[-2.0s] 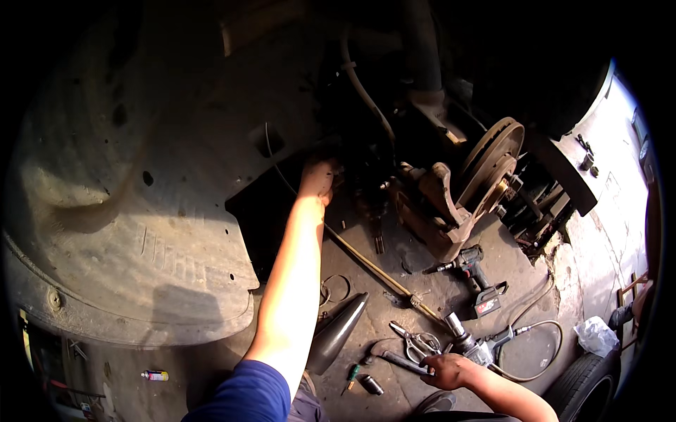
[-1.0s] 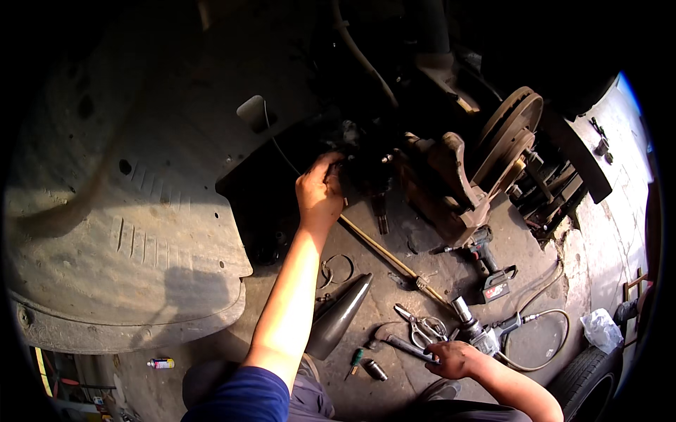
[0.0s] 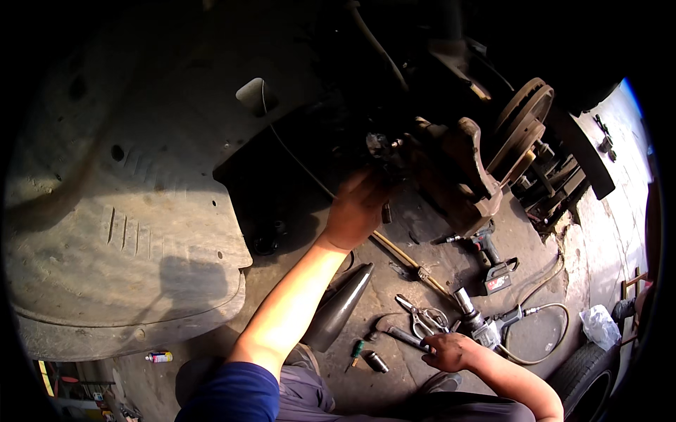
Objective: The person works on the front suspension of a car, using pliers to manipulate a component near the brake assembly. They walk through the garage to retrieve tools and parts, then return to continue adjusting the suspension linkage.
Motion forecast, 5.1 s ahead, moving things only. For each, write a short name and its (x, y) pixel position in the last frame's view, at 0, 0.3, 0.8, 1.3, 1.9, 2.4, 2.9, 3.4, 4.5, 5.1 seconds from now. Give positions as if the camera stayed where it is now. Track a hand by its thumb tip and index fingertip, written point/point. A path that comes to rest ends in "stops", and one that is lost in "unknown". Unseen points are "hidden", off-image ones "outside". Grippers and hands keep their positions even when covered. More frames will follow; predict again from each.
black-handled hammer: (404, 337) (405, 336) (407, 340) (393, 324) stops
greasy metal tripod joint: (380, 150) (365, 159) (364, 197) (390, 230) hidden hidden hidden (329, 195) (333, 231) (333, 231)
left hand: (382, 193)/(398, 181) (368, 190)/(375, 181) (354, 201)/(352, 194) (380, 221)/(376, 216) (360, 173)/(368, 172) (371, 172)/(380, 172) (350, 184)/(348, 182) (333, 192)/(325, 179) (339, 181)/(333, 170) (360, 138)/(379, 142)
right hand: (426, 359)/(429, 347) (430, 360)/(432, 347) (427, 361)/(430, 347) (386, 252)/(413, 227) (406, 190)/(419, 176) (399, 171)/(412, 155) (379, 173)/(364, 174) (372, 213)/(369, 211) (397, 195)/(387, 201) (380, 184)/(375, 195)

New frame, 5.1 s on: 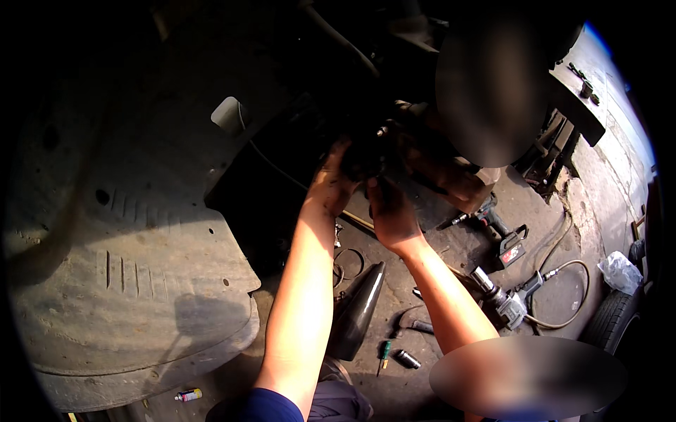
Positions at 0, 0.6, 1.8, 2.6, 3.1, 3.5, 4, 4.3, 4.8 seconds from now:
left hand: (343, 137)/(363, 138) (327, 170)/(350, 160) outside outside outside outside (70, 289)/(71, 291) (71, 282)/(72, 285) (83, 227)/(85, 229)
right hand: (373, 179)/(370, 192) (381, 191)/(373, 197) unknown

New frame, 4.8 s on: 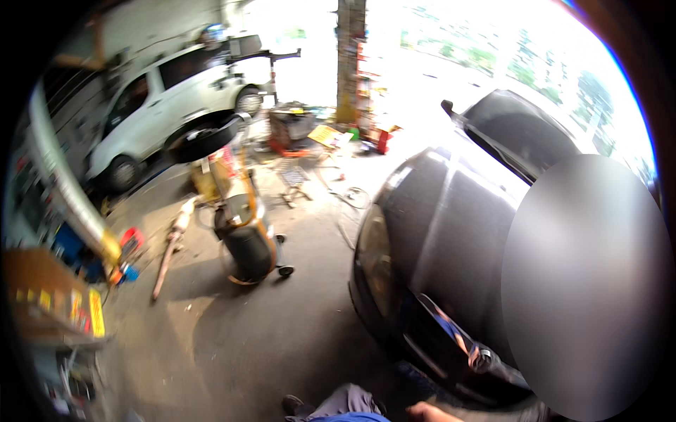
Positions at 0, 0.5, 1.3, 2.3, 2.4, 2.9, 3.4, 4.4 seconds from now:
left hand: outside (227, 308)/(227, 313) (299, 221)/(295, 222) (255, 173)/(255, 175) (254, 178)/(253, 180) (249, 162)/(249, 163) (251, 145)/(251, 146) (228, 172)/(230, 173)
right hand: (405, 410)/(410, 415) (344, 320)/(349, 319) (348, 186)/(344, 189) (326, 121)/(329, 125) (320, 121)/(324, 123) (337, 157)/(340, 163) (323, 136)/(324, 140) (278, 130)/(279, 133)

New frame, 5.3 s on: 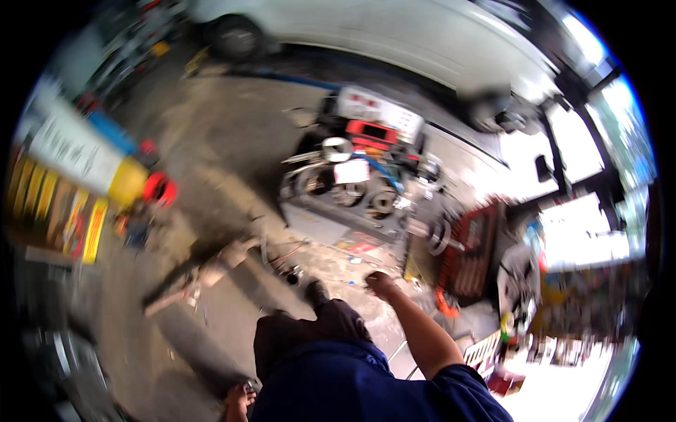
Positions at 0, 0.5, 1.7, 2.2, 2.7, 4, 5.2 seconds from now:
small clear plastic bag: (482, 362) (482, 362) (482, 362) (482, 362) (483, 358) (513, 395) outside
left hand: (245, 381)/(249, 384) (189, 245)/(189, 248) (417, 291)/(413, 290) (481, 319)/(478, 317) (471, 346)/(467, 344) (514, 389)/(512, 387) (441, 420)/outside
right hand: (364, 278)/(363, 279) (371, 387)/(369, 389) (402, 417)/(396, 418) (469, 387)/(468, 389) (482, 364)/(482, 362) (512, 395)/(507, 397) outside

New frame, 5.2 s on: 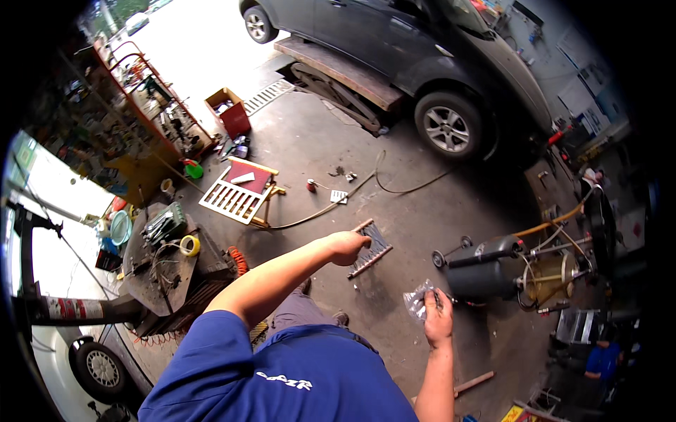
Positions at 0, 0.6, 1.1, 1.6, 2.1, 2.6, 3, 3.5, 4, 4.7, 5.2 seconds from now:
small clear plastic bag: (419, 301) (377, 256) (350, 236) (338, 241) hidden hidden hidden hidden hidden hidden hidden
metal band clamps: hidden hidden hidden hidden (296, 211) (309, 215) (311, 191) (327, 116) (323, 75) (270, 38) (250, 24)
left hand: (352, 255)/(367, 246) (349, 218)/(361, 207) (346, 240)/(347, 236) (333, 242)/(330, 243) (302, 205)/(302, 210) (307, 210)/(307, 210) (303, 196)/(305, 190) (320, 109)/(328, 118) (319, 73)/(318, 80) (271, 35)/(274, 38) (248, 26)/(250, 28)
right hand: (429, 294)/(432, 288) (397, 248)/(385, 261) (367, 227)/(369, 237) (364, 230)/(367, 247) (393, 298)/(403, 291) (306, 214)/(309, 215) (315, 195)/(315, 191) (341, 114)/(338, 117) (324, 72)/(329, 76) (280, 23)/(277, 26) (255, 19)/(253, 20)

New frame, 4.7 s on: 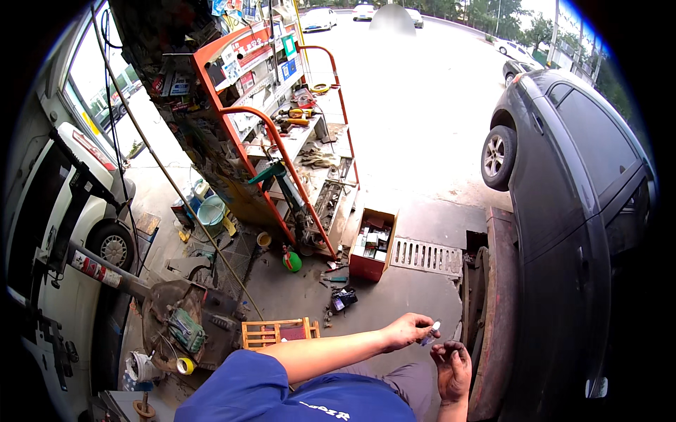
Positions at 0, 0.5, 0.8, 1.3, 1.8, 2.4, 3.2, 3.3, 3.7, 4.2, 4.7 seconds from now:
metal band clamps: (431, 332) (454, 243) (442, 216) (397, 183) (396, 188) (414, 272) outside hidden hidden hidden hidden
left hand: (435, 331)/(436, 335) (450, 238)/(450, 244) (434, 215)/(435, 219) (388, 186)/(390, 188) (390, 195)/(391, 197) (427, 273)/(421, 272) outside/(456, 419) (454, 414)/(457, 412) outside outside outside
right hand: (455, 351)/(450, 345) (466, 251)/(463, 244) (452, 220)/(448, 218) (408, 172)/(408, 180) (394, 174)/(398, 182) (403, 255)/(411, 264) (409, 260)/(412, 258) (379, 283)/(381, 280) (265, 410)/(268, 407) (287, 398)/(290, 395) outside

